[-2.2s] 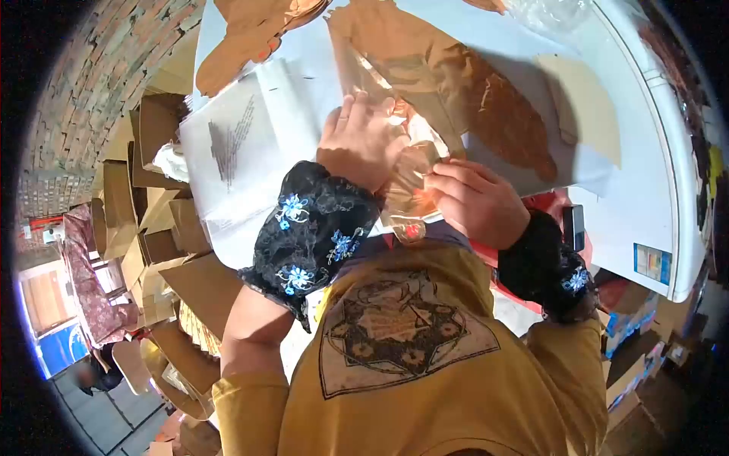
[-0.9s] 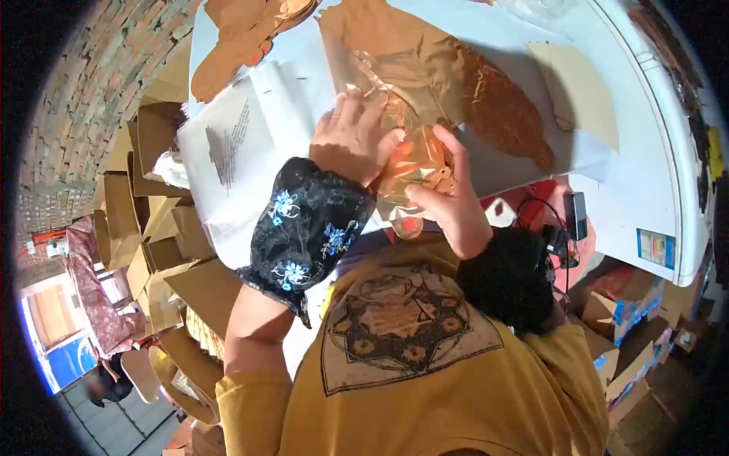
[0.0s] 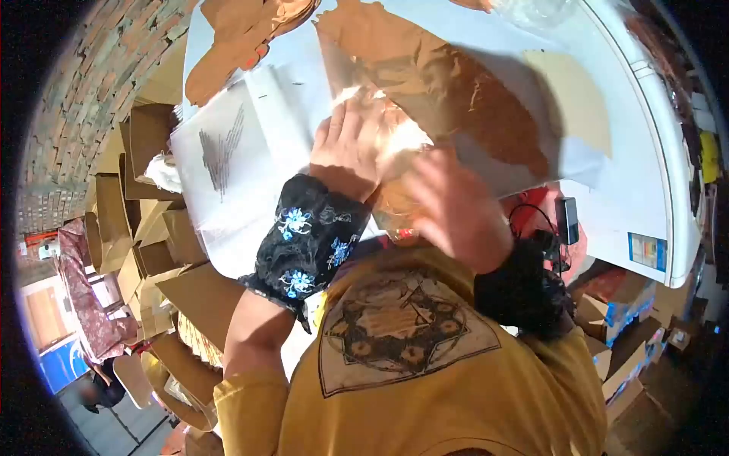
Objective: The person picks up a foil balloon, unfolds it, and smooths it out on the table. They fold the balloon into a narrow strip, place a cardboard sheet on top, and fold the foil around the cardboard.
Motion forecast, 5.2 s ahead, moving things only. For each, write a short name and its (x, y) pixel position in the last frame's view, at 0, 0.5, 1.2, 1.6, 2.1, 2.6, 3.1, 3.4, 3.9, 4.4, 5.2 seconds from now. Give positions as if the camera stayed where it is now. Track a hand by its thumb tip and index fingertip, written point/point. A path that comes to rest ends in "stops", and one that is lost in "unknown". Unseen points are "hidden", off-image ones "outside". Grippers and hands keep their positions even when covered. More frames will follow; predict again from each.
copper foil balloon: (408, 100) (415, 94) (409, 87) (407, 88) (427, 98) (425, 94) (397, 100) (401, 109) (398, 105) (402, 106) (411, 96)
left hand: (396, 146)/(383, 104) (389, 119)/(379, 86) (383, 106)/(360, 70) (379, 107)/(353, 71) (390, 108)/(372, 66) (387, 106)/(368, 75) (367, 100)/(365, 81) (371, 99)/(372, 78) (379, 104)/(370, 73) (370, 103)/(376, 85) (380, 102)/(365, 62)
right hand: (419, 219)/(406, 176) (403, 247)/(398, 197) (399, 239)/(396, 198) (397, 241)/(390, 198) (511, 144)/(542, 110) (521, 126)/(519, 120) (401, 177)/(407, 162) (398, 223)/(408, 190) (426, 209)/(434, 187) (424, 217)/(430, 184) (556, 150)/(570, 125)

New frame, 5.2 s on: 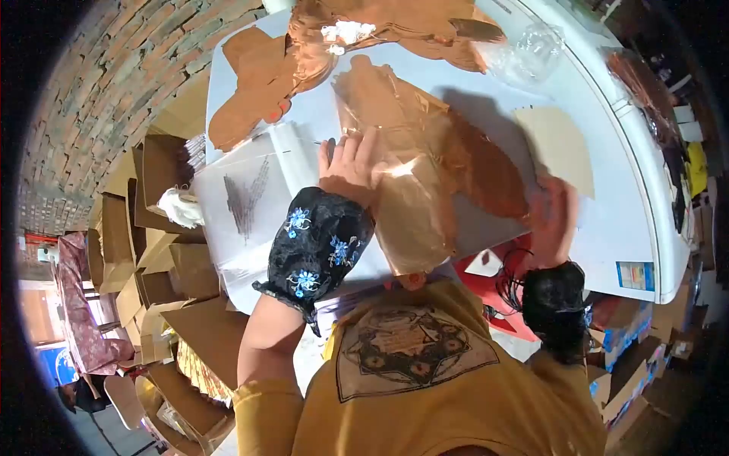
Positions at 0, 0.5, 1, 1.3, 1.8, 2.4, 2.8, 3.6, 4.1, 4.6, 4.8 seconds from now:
copper foil balloon: (410, 157) (414, 153) (405, 152) (401, 148) (379, 160) (373, 153) (376, 151) (381, 160) stops
left hand: (383, 162)/(371, 126) (373, 155)/(371, 125) (388, 172)/(408, 147) (375, 165)/(391, 153) (272, 167)/(286, 168) (342, 114)/(351, 125) (320, 96)/(316, 97) (332, 93)/(328, 83) (322, 89)/(317, 80) stops
right hand: (535, 197)/(546, 174) (422, 203)/(420, 176) (427, 167)/(419, 154) (420, 165)/(422, 162) (421, 165)/(423, 166) (419, 166)/(418, 161) (424, 162)/(418, 154) (396, 89)/(391, 81) (392, 78)/(388, 72) (393, 74)/(385, 67) (401, 72)/(390, 64)

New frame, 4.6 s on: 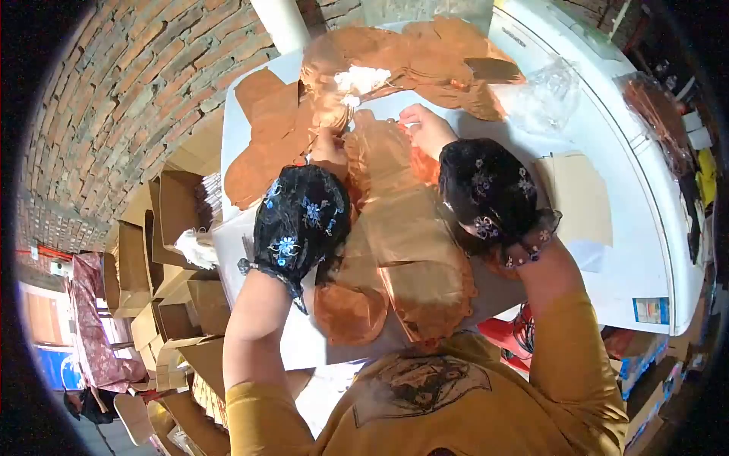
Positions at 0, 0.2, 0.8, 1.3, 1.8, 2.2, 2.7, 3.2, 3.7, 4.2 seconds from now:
copper foil balloon: (399, 221) (399, 220) (437, 245) (442, 257) (441, 251) (437, 249) stops
left hand: (342, 142)/(336, 130) (339, 147)/(336, 131) (415, 333)/(417, 290) (446, 335)/(449, 297) (430, 321)/(434, 311) (361, 338)/(335, 319) (459, 355)/(459, 336) (417, 346)/(423, 327) (380, 353)/(369, 347) (421, 341)/(410, 297)
right hand: (411, 126)/(402, 119) (419, 125)/(407, 116) (493, 276)/(488, 270) (493, 299)/(485, 293) (487, 303)/(480, 295) (488, 303)/(479, 295) stops

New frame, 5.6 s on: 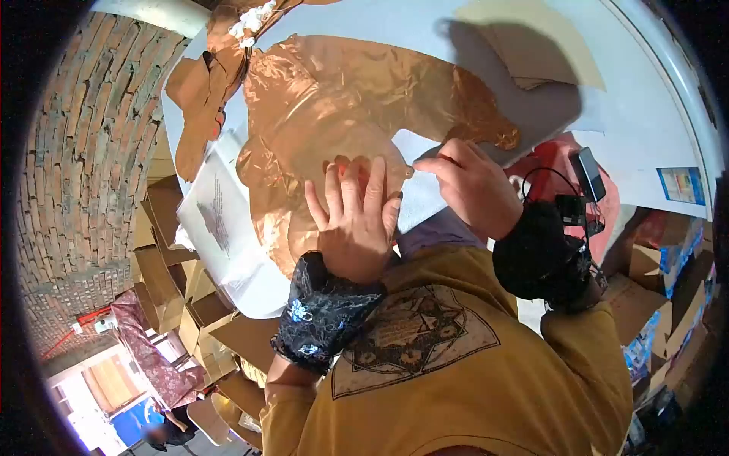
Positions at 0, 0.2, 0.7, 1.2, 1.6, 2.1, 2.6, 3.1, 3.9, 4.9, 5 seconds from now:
copper foil balloon: (344, 131) (344, 129) (325, 133) (314, 141) (298, 167) (299, 173) (302, 157) (301, 150) (316, 136) (319, 131) (320, 131)
left hand: (397, 199)/(380, 157) (395, 195)/(378, 155) (396, 197)/(375, 157) (401, 219)/(362, 175) (269, 268)/(249, 251) (247, 233)/(240, 224) (264, 218)/(252, 218) (255, 189)/(262, 186) (289, 178)/(276, 149) (316, 171)/(295, 141) (313, 170)/(293, 141)
right hand: (445, 182)/(426, 166) (447, 176)/(424, 167) (443, 176)/(426, 167) (428, 171)/(417, 156) (395, 162)/(377, 150) (336, 147)/(303, 142) (328, 139)/(307, 134) (337, 139)/(307, 129) (331, 129)/(318, 122) (328, 131)/(312, 127) (327, 132)/(313, 127)

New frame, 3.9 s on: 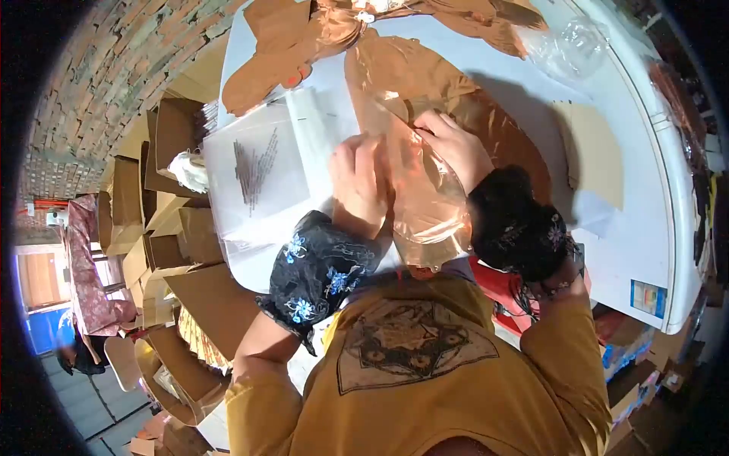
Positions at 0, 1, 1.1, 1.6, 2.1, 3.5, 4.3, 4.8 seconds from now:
copper foil balloon: (416, 146) (420, 143) (419, 143) (422, 144) (435, 145) (447, 144) (437, 142) (419, 137)
left hand: (371, 169)/(380, 138) (397, 175)/(395, 139) (394, 174)/(392, 138) (397, 171)/(395, 139) (398, 169)/(393, 138) (420, 172)/(416, 136) (422, 171)/(417, 135) (413, 172)/(410, 135)
right hand: (428, 146)/(417, 134) (425, 147)/(413, 136) (425, 148)/(414, 136) (437, 135)/(419, 120) (440, 242)/(435, 212) (475, 212)/(483, 181) (537, 177)/(542, 154) (449, 210)/(453, 156)

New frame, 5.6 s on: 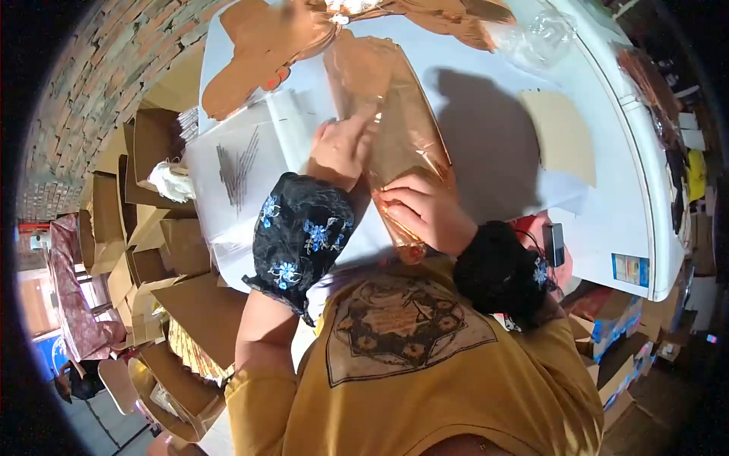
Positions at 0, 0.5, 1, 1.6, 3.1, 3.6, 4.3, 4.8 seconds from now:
left hand: (364, 140)/(369, 115) (371, 147)/(376, 127) (372, 149)/(373, 126) (375, 150)/(374, 123) (374, 157)/(378, 139) (392, 182)/(379, 140) stops
right hand: (390, 215)/(386, 201) (406, 204)/(401, 183) (406, 212)/(396, 177) (411, 214)/(398, 184) (393, 124)/(381, 84) (394, 152)/(379, 109) (579, 150)/(599, 153) (593, 155)/(593, 163)

